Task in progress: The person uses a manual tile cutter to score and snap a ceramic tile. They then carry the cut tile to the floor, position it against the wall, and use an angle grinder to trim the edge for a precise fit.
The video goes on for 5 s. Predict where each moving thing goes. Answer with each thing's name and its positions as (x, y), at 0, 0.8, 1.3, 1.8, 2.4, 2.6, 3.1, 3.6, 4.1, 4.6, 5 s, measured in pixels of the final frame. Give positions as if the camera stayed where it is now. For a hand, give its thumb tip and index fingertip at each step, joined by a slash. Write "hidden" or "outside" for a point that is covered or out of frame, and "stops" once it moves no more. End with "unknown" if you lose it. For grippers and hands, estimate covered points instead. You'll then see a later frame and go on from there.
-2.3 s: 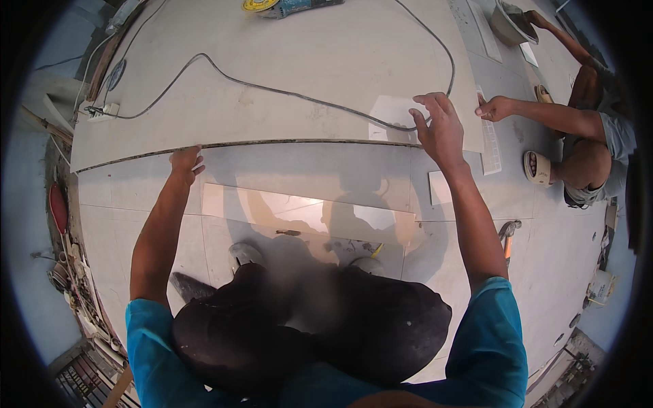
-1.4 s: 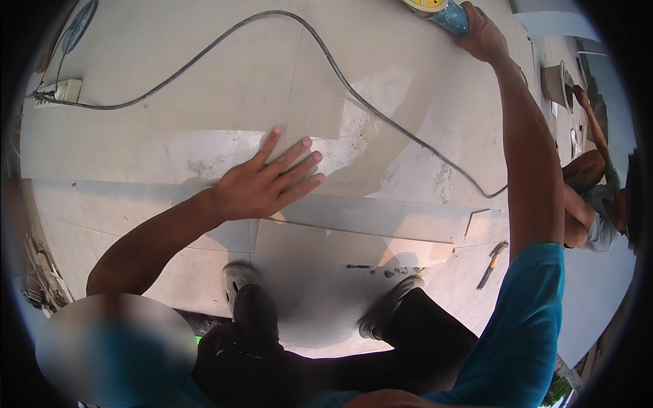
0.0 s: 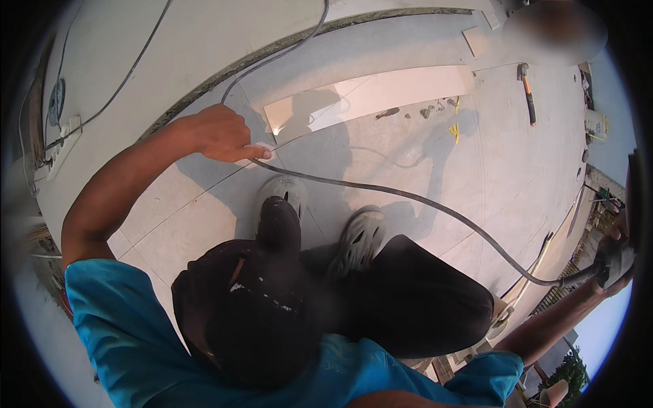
teal angle grinder with yellow disc: hidden (344, 137) (327, 128) (301, 121) (317, 120) (330, 117) (316, 109) (303, 111) stops
left hand: (267, 152)/(215, 155) (320, 206)/(316, 167) (309, 199)/(297, 179) (279, 203)/(278, 201) (298, 200)/(288, 190) (305, 190)/(291, 180) (303, 202)/(284, 199) (318, 185)/(305, 157) (311, 182)/(303, 161) stops

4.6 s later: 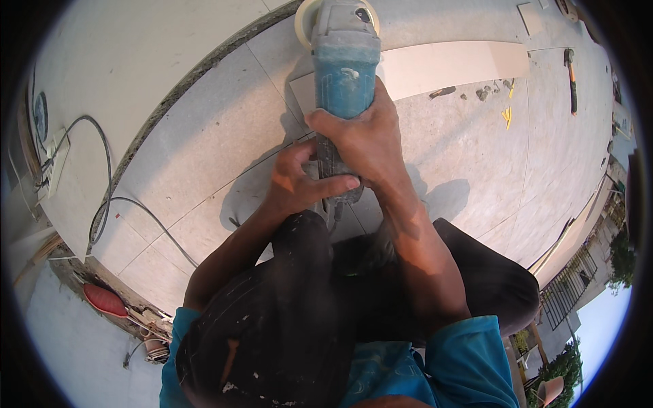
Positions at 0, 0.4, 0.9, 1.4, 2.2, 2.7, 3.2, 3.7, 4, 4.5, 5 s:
teal angle grinder with yellow disc: (344, 90) (343, 91) (342, 90) (339, 92) (335, 98) (332, 96) (329, 97) (323, 97) (332, 95) (322, 97) (321, 98)
left hand: (353, 184)/(339, 157) (352, 185)/(339, 156) (352, 185)/(338, 157) (350, 185)/(337, 160) (346, 191)/(336, 165) (343, 188)/(334, 162) (340, 189)/(332, 163) (338, 189)/(328, 162) (342, 187)/(333, 160) (337, 189)/(327, 162) (336, 188)/(327, 160)
right hand: (316, 115)/(344, 87) (315, 114)/(341, 88) (313, 114)/(337, 86) (310, 114)/(335, 87) (306, 121)/(334, 94) (302, 118)/(330, 89) (299, 119)/(325, 90) (294, 121)/(321, 91) (300, 117)/(327, 88) (294, 122)/(320, 91) (293, 122)/(319, 92)

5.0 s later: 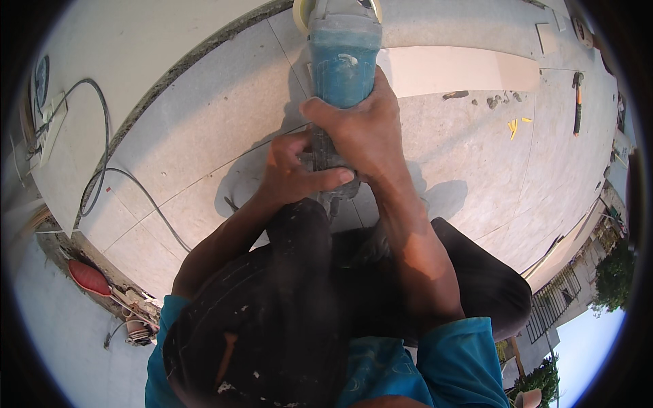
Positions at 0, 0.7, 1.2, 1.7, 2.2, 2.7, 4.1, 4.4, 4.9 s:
teal angle grinder with yellow disc: (342, 83) (346, 82) (341, 83) (344, 79) (421, 105) (443, 91) outside (38, 133) (113, 281)
left hand: (347, 176)/(338, 147) (347, 177)/(339, 148) (345, 176)/(336, 147) (344, 173)/(338, 144) (366, 176)/(352, 147) (356, 177)/(334, 138) (255, 110)/(362, 59) (100, 200)/(115, 140) (129, 281)/(124, 261)
right hand: (313, 102)/(340, 77) (313, 101)/(340, 74) (311, 103)/(338, 76) (313, 100)/(341, 76) (389, 108)/(411, 98) (407, 75)/(437, 69) (157, 8)/outside (49, 197)/(64, 111) (149, 225)/(124, 183)

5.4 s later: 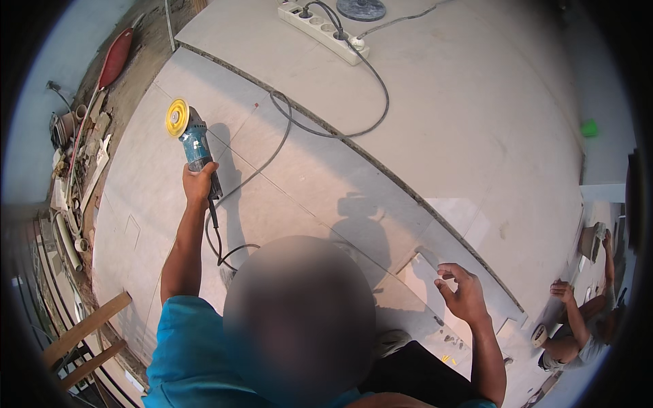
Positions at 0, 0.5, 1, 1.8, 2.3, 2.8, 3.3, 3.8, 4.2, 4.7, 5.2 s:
left hand: (215, 165)/(205, 164) (207, 163)/(195, 166) (211, 162)/(197, 168) (206, 161)/(193, 172) (204, 158)/(195, 167) (208, 161)/(189, 166) (207, 162)/(187, 168) (209, 163)/(189, 169) (207, 164)/(188, 169) (205, 164)/(190, 170) (206, 160)/(183, 165)
right hand: (438, 282)/(443, 268) (438, 282)/(443, 269) (443, 284)/(445, 269) (436, 285)/(438, 270) (429, 291)/(432, 279) (425, 292)/(428, 275) (424, 290)/(427, 274) (426, 289)/(430, 273) (430, 282)/(433, 267) stops

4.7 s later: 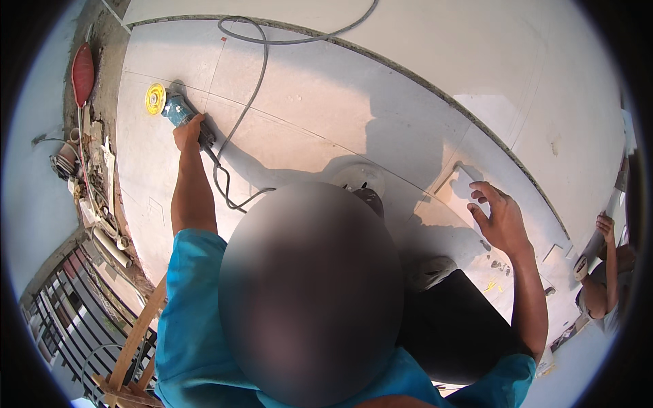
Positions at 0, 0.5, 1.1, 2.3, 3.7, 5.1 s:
teal angle grinder with yellow disc: (178, 111) (177, 105) (179, 106) (177, 115) (217, 129) (217, 129)
long cream ceramic tile strip: (474, 212) (474, 212) (474, 212) (474, 212) (463, 205) (455, 202)
left hand: (202, 116)/(191, 128) (201, 111)/(182, 126) (214, 103)/(198, 119) (201, 120)/(174, 146) (474, 161)/(471, 135) (425, 153)/(405, 134)
right hand: (473, 207)/(476, 188) (470, 208)/(472, 188) (461, 231)/(469, 214) (509, 264)/(514, 258) (511, 249)/(517, 242) (514, 261)/(520, 265)

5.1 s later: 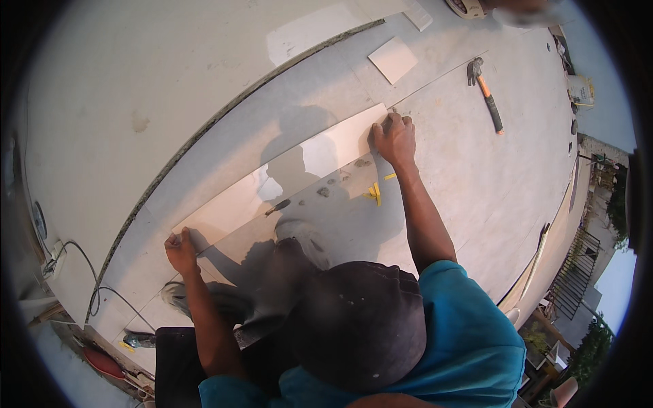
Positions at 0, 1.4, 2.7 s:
long cream ceramic tile strip: (284, 175) (244, 100) (237, 105)
left hand: (185, 228)/(173, 235) (149, 202)/(145, 207) (149, 194)/(146, 195)
right hand: (375, 128)/(392, 115) (356, 38)/(367, 31) (374, 31)/(377, 23)

